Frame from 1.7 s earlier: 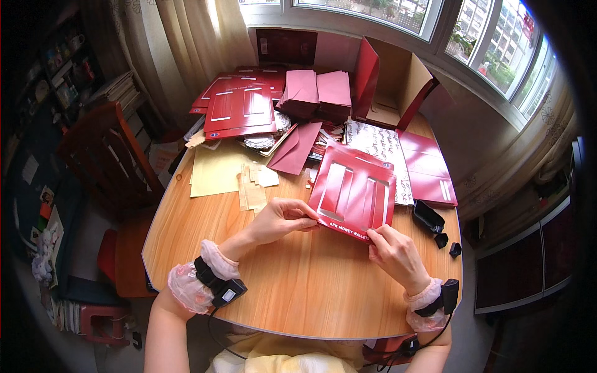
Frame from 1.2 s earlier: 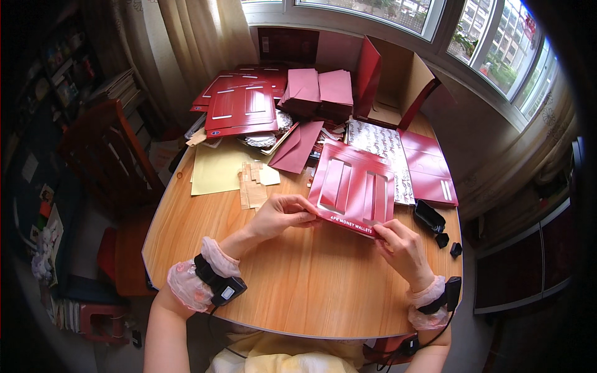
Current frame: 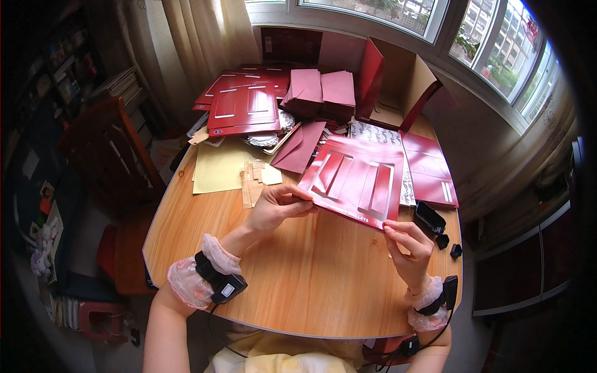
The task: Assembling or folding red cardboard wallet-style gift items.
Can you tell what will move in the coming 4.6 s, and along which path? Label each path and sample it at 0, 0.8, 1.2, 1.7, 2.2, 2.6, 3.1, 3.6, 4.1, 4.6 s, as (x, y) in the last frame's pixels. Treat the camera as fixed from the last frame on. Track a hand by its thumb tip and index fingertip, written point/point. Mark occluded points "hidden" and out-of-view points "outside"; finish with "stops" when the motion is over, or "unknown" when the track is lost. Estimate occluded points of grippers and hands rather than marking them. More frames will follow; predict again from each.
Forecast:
red cardboard money wallet package: (354, 181) (361, 193) (364, 199) (356, 201) (355, 200) (356, 200) (352, 202) (348, 205) stops
left hand: (307, 205)/(312, 197) (309, 204)/(312, 198) (310, 207)/(317, 183) (307, 232)/(308, 219) (307, 232)/(310, 229) (302, 216)/(310, 220) (306, 238)/(304, 229) (305, 253)/(300, 237) (307, 257)/(303, 244) (310, 262)/(305, 249)
right hand: (387, 235)/(388, 227) (392, 254)/(387, 246) (392, 260)/(388, 255) (387, 261)/(384, 256) (388, 260)/(384, 255) (388, 259)/(382, 254) (383, 264)/(378, 258) (385, 263)/(381, 260) stops

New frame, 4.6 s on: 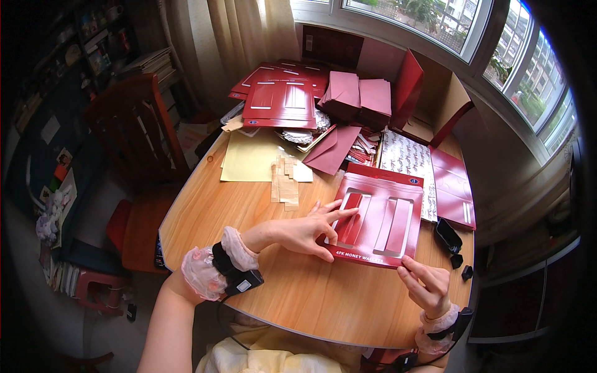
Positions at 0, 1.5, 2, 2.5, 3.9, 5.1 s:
red cardboard money wallet package: (376, 216) (371, 219) (373, 216) (378, 216) (383, 204) (384, 199)
left hand: (330, 264)/(326, 251) (332, 270)/(329, 255) (339, 258)/(328, 245) (345, 244)/(334, 235) (334, 219)/(343, 207) (339, 219)/(347, 194)
right hand: (406, 275)/(404, 269) (404, 276)/(401, 269) (406, 273)/(403, 265) (413, 272)/(410, 268) (408, 269)/(405, 267) (399, 262)/(396, 257)

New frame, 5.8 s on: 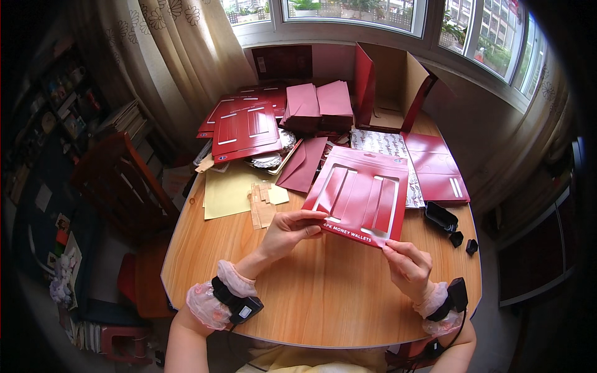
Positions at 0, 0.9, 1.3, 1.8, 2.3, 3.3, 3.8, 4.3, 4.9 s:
left hand: (317, 229)/(324, 214) (321, 236)/(324, 221) (319, 235)/(323, 222) (323, 233)/(323, 221) (321, 230)/(329, 218) (323, 229)/(331, 219) (325, 232)/(330, 221) (327, 233)/(329, 225) (330, 235)/(334, 226)

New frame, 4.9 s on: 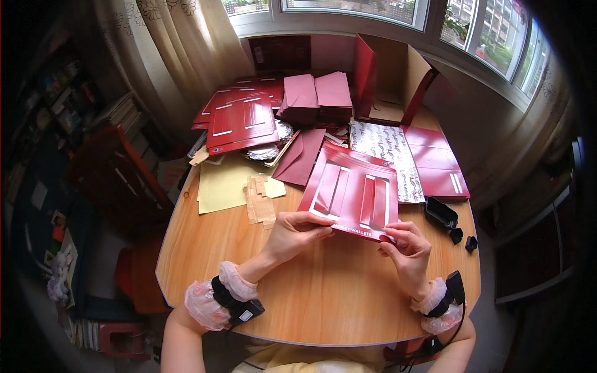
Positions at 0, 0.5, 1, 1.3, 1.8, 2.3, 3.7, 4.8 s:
red cardboard money wallet package: (351, 191) (355, 193) (357, 192) stops
left hand: (328, 230)/(332, 221) (325, 227)/(328, 213) (321, 227)/(320, 214) (321, 222)/(325, 212) (317, 220)/(330, 210) (318, 228)/(333, 207) (314, 225)/(334, 220) (310, 225)/(319, 211)
right hand: (384, 243)/(384, 234) (381, 246)/(380, 237) (385, 243)/(385, 237) (389, 241)/(389, 234) (397, 234)/(397, 228) (401, 232)/(400, 225) (409, 230)/(409, 223) (408, 231)/(408, 224)

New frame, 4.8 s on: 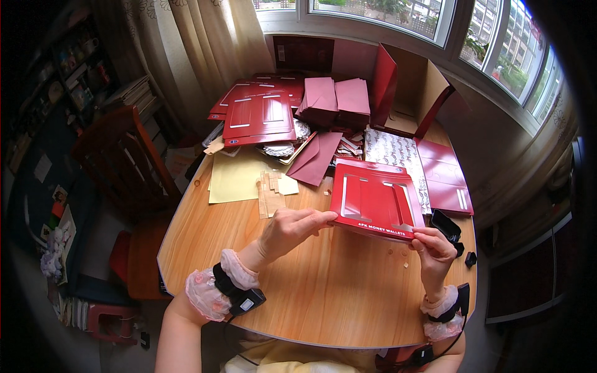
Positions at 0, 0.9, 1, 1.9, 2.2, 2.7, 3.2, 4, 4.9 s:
red cardboard money wallet package: (375, 198) (375, 196) (375, 197) (375, 195) (376, 197) (373, 200) (376, 200) (386, 186) (387, 223)
left hand: (322, 226)/(333, 213) (328, 225)/(336, 214) (327, 224)/(334, 213) (323, 216)/(328, 209) (323, 216)/(328, 209) (320, 210)/(325, 198) (325, 213)/(328, 195) (329, 226)/(336, 216) (327, 232)/(337, 219)
right hand: (415, 241)/(415, 234) (415, 239)/(415, 234) (414, 240)/(414, 234) (419, 243)/(423, 227) (414, 248)/(421, 230) (411, 250)/(415, 238) (427, 233)/(426, 223) (407, 238)/(401, 233) (405, 241)/(403, 228)

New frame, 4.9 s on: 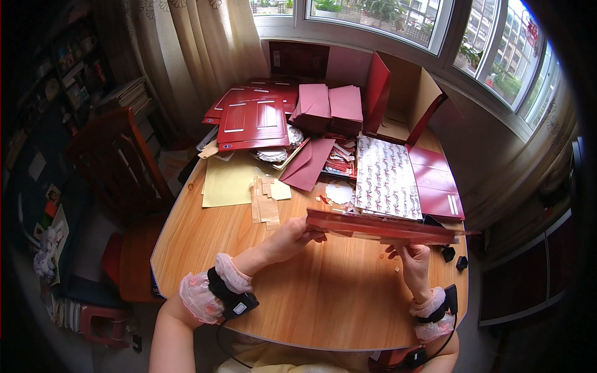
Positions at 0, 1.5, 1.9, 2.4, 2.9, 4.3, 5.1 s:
red cardboard money wallet package: (378, 228) (361, 193) (374, 217) (430, 235) (353, 285) (347, 287) (349, 290)
left hand: (318, 236)/(328, 224) (322, 223)/(318, 190) (320, 227)/(331, 227) (304, 212)/(327, 210) (314, 203)/(332, 216) (310, 240)/(308, 232) (323, 236)/(328, 231)
right hand: (396, 245)/(393, 233) (393, 249)/(400, 226) (404, 259)/(410, 246) (478, 261)/(482, 256) (396, 233)/(390, 233) (395, 237)/(397, 234) (391, 235)/(391, 233)

